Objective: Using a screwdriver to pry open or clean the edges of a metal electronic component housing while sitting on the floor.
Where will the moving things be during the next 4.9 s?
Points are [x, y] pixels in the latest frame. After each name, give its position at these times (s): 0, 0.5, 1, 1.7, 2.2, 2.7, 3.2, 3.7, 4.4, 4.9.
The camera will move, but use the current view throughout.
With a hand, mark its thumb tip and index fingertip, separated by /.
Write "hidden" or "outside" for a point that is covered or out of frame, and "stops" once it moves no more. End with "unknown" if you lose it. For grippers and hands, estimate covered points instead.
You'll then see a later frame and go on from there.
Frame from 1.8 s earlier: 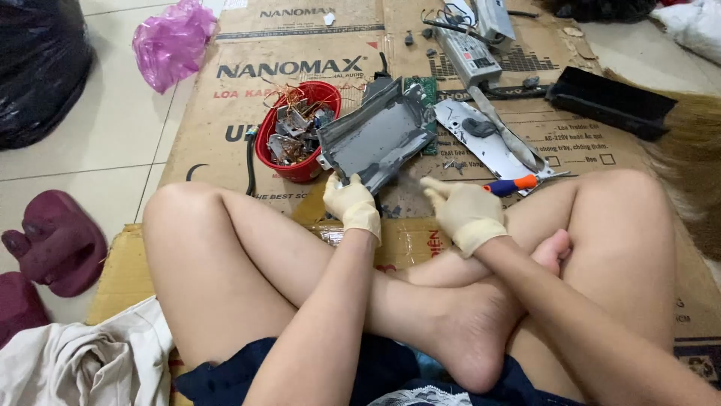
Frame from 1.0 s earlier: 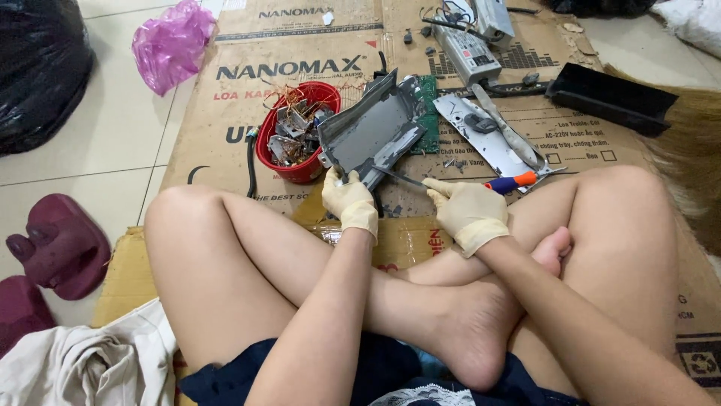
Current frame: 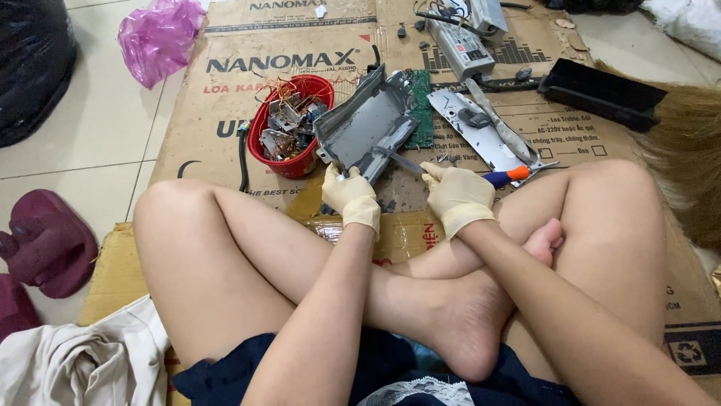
gray metal housing: [366, 125] [364, 127] [364, 130] [362, 131] [362, 131] [361, 139] [356, 139] [362, 137] [362, 142] [356, 146]
yellow-handled knife: [415, 168] [415, 164] [421, 162] [424, 159] [425, 149] [435, 147] [428, 160] [425, 167] [435, 152] [447, 148]
left hand: [354, 169]/[341, 161] [352, 168]/[339, 161] [350, 172]/[337, 166] [350, 175]/[340, 173] [351, 176]/[341, 174] [343, 180]/[327, 173] [344, 183]/[330, 182] [346, 177]/[334, 174] [348, 185]/[340, 183] [341, 187]/[330, 185]
right hand: [429, 178]/[423, 164] [428, 176]/[421, 160] [433, 171]/[427, 158] [433, 171]/[432, 159] [435, 161]/[437, 152] [447, 157]/[447, 151] [441, 172]/[438, 161] [435, 176]/[434, 168] [447, 163]/[450, 159] [454, 153]/[460, 151]

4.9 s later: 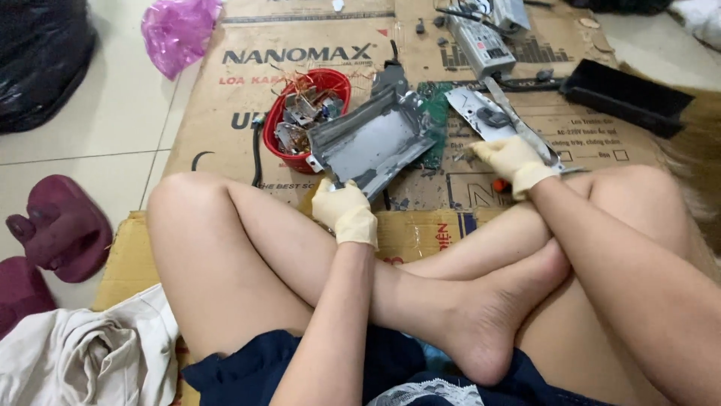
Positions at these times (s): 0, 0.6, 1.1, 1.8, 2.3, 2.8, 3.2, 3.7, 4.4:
gray metal housing: [371, 142] [364, 128] [370, 128] [369, 130] [365, 130] [367, 133] [370, 139] [375, 137] [376, 136]
yellow-handled knife: [462, 147] [435, 154] [450, 147] [435, 152] [441, 151] [449, 146] [436, 156] [429, 160] [428, 159]
left hand: [353, 183]/[343, 180] [348, 171]/[332, 176] [350, 167]/[340, 167] [354, 172]/[340, 171] [353, 177]/[338, 170] [355, 179]/[345, 175] [355, 179]/[344, 177] [359, 179]/[342, 176] [361, 176]/[340, 172]
right hand: [470, 152]/[476, 150] [454, 164]/[450, 158] [463, 160]/[462, 157] [449, 162]/[447, 155] [455, 163]/[455, 158] [462, 156]/[463, 153] [450, 170]/[448, 160] stops

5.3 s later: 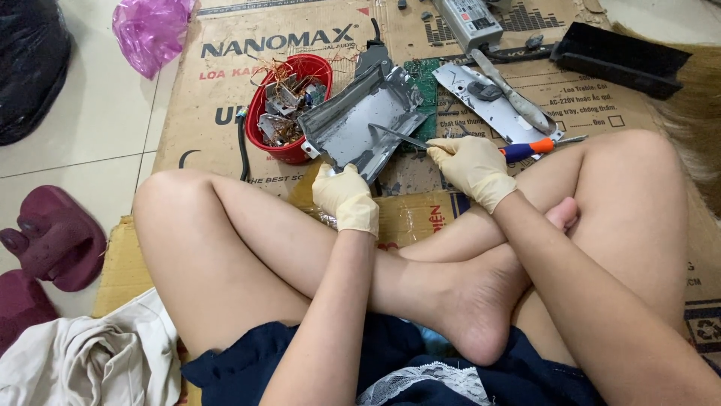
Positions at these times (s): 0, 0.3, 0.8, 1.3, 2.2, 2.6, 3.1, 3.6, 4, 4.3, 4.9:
gray metal housing: [363, 122] [363, 122] [364, 122] [364, 123] [363, 118] [368, 115] [365, 116] [358, 127] [354, 127] [355, 117] [331, 122]
yellow-handled knife: [416, 142] [416, 142] [417, 142] [417, 143] [435, 144] [435, 142] [432, 150] [435, 142] [435, 140] [421, 151] [415, 139]
left hand: [350, 165]/[334, 163] [349, 165]/[335, 164] [349, 166]/[333, 163] [350, 165]/[332, 164] [349, 160]/[338, 158] [345, 157]/[337, 154] [341, 155]/[331, 151] [335, 156]/[325, 171] [356, 146]/[373, 156] [362, 153]/[366, 145] [348, 164]/[345, 157]
right hand: [431, 153]/[432, 146] [431, 153]/[432, 146] [430, 154]/[431, 146] [431, 155]/[431, 147] [447, 151]/[444, 155] [447, 149]/[450, 155] [447, 158]/[451, 165] [446, 143]/[452, 157] [447, 147]/[449, 153] [436, 158]/[436, 155] [428, 147]/[428, 149]

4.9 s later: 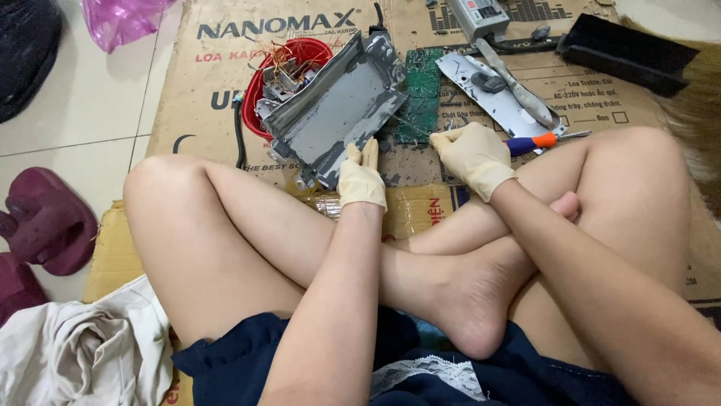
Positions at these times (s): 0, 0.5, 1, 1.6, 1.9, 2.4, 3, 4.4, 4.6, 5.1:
gray metal housing: [337, 113] [343, 112] [339, 112] [348, 112] [354, 113] [365, 110] [363, 130] [365, 126] [363, 132] [382, 138]
yellow-handled knife: [424, 132] [420, 141] [433, 129] [435, 138] [429, 138] [425, 137] [426, 129] [440, 123] stops
left hand: [353, 156]/[349, 149] [351, 160]/[355, 152] [352, 163]/[352, 155] [356, 167]/[359, 159] [355, 151]/[362, 158] [360, 152]/[370, 156] [374, 178]/[375, 166] [322, 135]/[285, 136] [321, 151]/[302, 154] [359, 139]/[328, 162]
right hand: [437, 141]/[436, 143] [434, 149]/[434, 152] [447, 140]/[450, 146] [447, 141]/[449, 151] [439, 143]/[443, 150] [431, 145]/[449, 155] [416, 125]/[439, 135] [449, 139]/[454, 143] stops

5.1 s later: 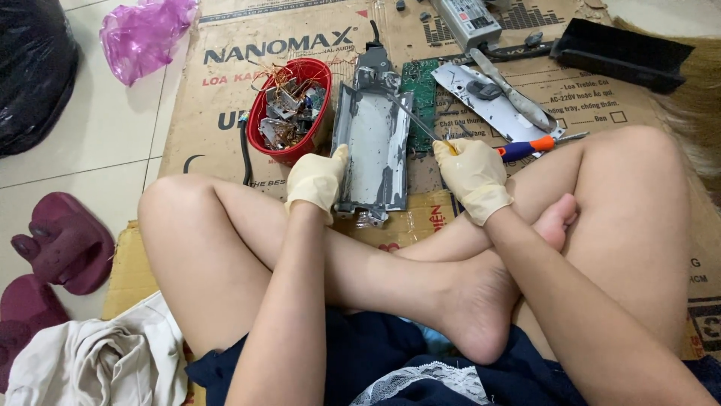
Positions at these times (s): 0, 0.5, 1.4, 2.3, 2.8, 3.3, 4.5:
gray metal housing: [372, 148] [373, 144] [383, 138] [386, 125] stops
yellow-handled knife: [428, 131] [431, 131] [407, 134] [408, 137] [407, 110] [416, 153] [404, 131]
left hand: [349, 150]/[321, 173] [371, 167]/[348, 179] [376, 163]/[366, 165] [386, 152]/[385, 153] stops
right hand: [434, 146]/[441, 149] [434, 145]/[439, 147] [407, 152]/[412, 153] [418, 156]/[418, 146] [415, 121]/[411, 114] [426, 162]/[424, 160] [414, 143]/[411, 144]

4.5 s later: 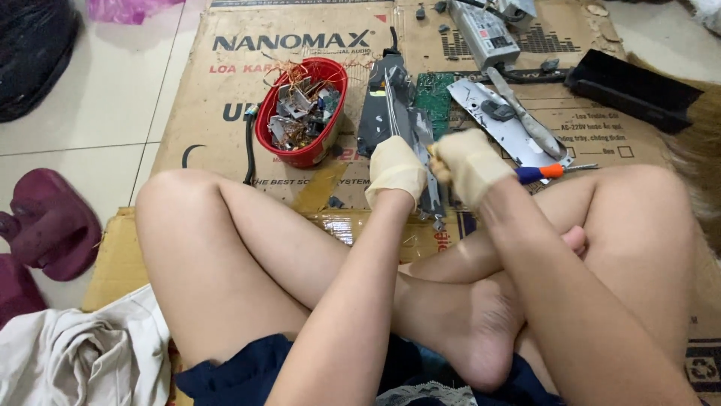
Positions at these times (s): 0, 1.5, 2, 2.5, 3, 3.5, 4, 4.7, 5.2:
gray metal housing: [410, 133] [414, 161] [412, 159] [415, 164] [412, 161] [410, 156] [412, 157] [410, 155] [406, 151]
yellow-handled knife: [427, 143] [448, 134] [437, 147] [482, 134] [423, 151] [437, 146] [435, 149] [428, 152] [427, 154]
left hand: [407, 163]/[401, 164] [391, 179]/[396, 177] [388, 178]/[393, 176] [392, 180]/[397, 177] [390, 182]/[395, 177] [392, 175]/[391, 172] [396, 177]/[394, 177] [398, 173]/[393, 171] [399, 166]/[391, 170]
right hand: [437, 157]/[433, 158] [452, 157]/[449, 147] [453, 155]/[453, 150] [477, 154]/[477, 152] [440, 164]/[441, 165] [440, 159]/[444, 161] [435, 169]/[444, 165] [432, 171]/[451, 167] [429, 174]/[443, 170]

